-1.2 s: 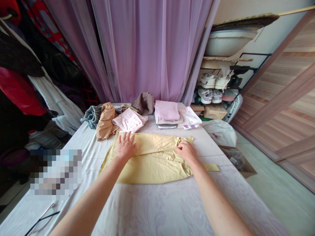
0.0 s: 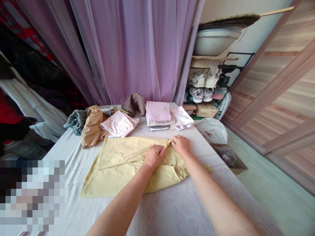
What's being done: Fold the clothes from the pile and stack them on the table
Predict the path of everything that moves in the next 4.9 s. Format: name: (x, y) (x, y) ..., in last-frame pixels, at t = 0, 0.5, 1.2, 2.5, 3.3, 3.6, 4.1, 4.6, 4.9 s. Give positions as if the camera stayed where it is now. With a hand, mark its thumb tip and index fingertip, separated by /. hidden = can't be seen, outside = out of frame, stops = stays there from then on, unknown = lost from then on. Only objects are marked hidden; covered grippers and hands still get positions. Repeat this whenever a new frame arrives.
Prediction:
left hand: (165, 148)/(164, 155) (168, 154)/(170, 152) (157, 149)/(160, 149) (151, 152)/(150, 144) (129, 151)/(125, 143) (129, 151)/(124, 143) (129, 151)/(125, 143) (138, 151)/(135, 143) (148, 149)/(145, 141)
right hand: (173, 141)/(172, 142) (173, 140)/(168, 134) (167, 144)/(164, 143) (156, 146)/(159, 138) (154, 148)/(157, 139) (135, 149)/(137, 139) (152, 149)/(155, 140) (155, 149)/(159, 141) (155, 149)/(159, 141)

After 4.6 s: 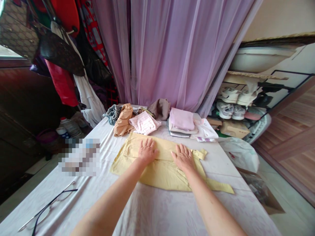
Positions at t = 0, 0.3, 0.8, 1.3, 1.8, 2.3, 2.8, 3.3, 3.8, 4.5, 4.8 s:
light pink patterned garment: (145, 123) (145, 123) (145, 123) (145, 123) (145, 121) (144, 109) (144, 116) stops
left hand: (157, 149)/(155, 142) (167, 150)/(164, 143) (151, 146)/(150, 139) (147, 144)/(146, 136) (147, 133)/(146, 126) (137, 92)/(137, 94) (145, 108)/(140, 101) (147, 138)/(148, 132) (159, 152)/(159, 144) (136, 143)/(137, 139) (129, 138)/(131, 135)

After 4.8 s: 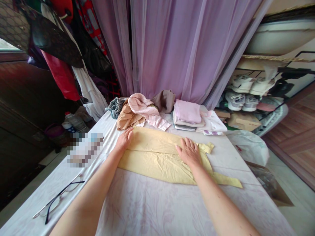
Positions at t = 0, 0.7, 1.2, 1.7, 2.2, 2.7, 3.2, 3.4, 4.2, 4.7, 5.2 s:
left hand: (132, 132)/(134, 129) (126, 141)/(126, 136) (123, 147)/(125, 137) (125, 147)/(125, 139) (132, 161)/(135, 148) (125, 146)/(124, 146) (125, 151)/(122, 152) (125, 151)/(124, 153) (126, 151)/(127, 147) (127, 149)/(129, 145) (175, 166)/(174, 152)
right hand: (177, 146)/(182, 139) (178, 146)/(181, 139) (178, 146)/(182, 139) (178, 145)/(182, 138) (177, 159)/(175, 151) (159, 159)/(156, 150) (143, 160)/(142, 150) (143, 160)/(142, 151) (155, 157)/(152, 151) (201, 159)/(198, 155) (205, 161)/(206, 165)

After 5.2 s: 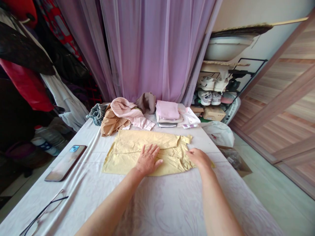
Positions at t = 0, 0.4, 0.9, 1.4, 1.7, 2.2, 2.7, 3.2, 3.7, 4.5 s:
yellow garment with straps: (149, 153) (149, 153) (147, 153) (148, 153) (147, 153) (148, 154) (147, 153) (140, 152) stops
left hand: (162, 161)/(160, 149) (167, 164)/(164, 151) (162, 164)/(162, 153) (170, 164)/(165, 150) (170, 165)/(166, 150) (170, 164)/(166, 150) (163, 157)/(164, 147) (146, 140)/(150, 139) (146, 148)/(140, 137) (124, 148)/(118, 137)
right hand: (187, 151)/(188, 155) (178, 145)/(178, 148) (187, 144)/(186, 143) (190, 159)/(190, 164) (187, 159)/(192, 157) (189, 157)/(200, 154) (174, 150)/(183, 142) (158, 152)/(163, 140) (158, 156)/(156, 148) (153, 164)/(152, 156)

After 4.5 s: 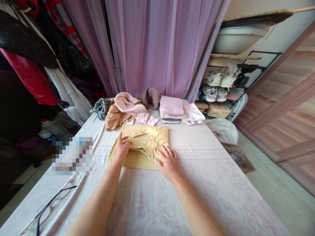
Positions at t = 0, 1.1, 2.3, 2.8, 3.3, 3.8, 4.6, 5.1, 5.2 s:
left hand: (128, 142)/(122, 131) (149, 153)/(147, 154) (152, 163)/(155, 154) (144, 154)/(144, 150) (126, 152)/(127, 145) (123, 150)/(129, 144) (126, 151)/(130, 147) (124, 150)/(127, 148) (124, 150)/(127, 149)
right hand: (156, 159)/(156, 151) (163, 146)/(160, 142) (162, 159)/(162, 153) (164, 163)/(166, 168) (152, 154)/(149, 152) (153, 157)/(148, 152) (151, 155)/(149, 155) stops

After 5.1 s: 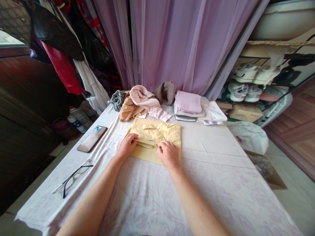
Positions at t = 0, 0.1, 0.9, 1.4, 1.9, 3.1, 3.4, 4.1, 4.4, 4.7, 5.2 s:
left hand: (135, 141)/(138, 140) (135, 141)/(138, 140) (139, 140)/(141, 140) (145, 125)/(141, 130) (149, 125)/(150, 125) (166, 122)/(160, 127) (167, 123)/(160, 127) (164, 123)/(163, 126) (163, 124)/(165, 121) (154, 136)/(157, 131) (140, 141)/(141, 132)
right hand: (160, 148)/(158, 148) (161, 148)/(159, 149) (160, 152)/(158, 153) (160, 153)/(157, 154) (160, 153)/(158, 154) (160, 153)/(157, 153) (160, 153)/(158, 154) (158, 148)/(156, 150) (158, 151)/(156, 152) (156, 152)/(153, 147) (155, 154)/(151, 148)

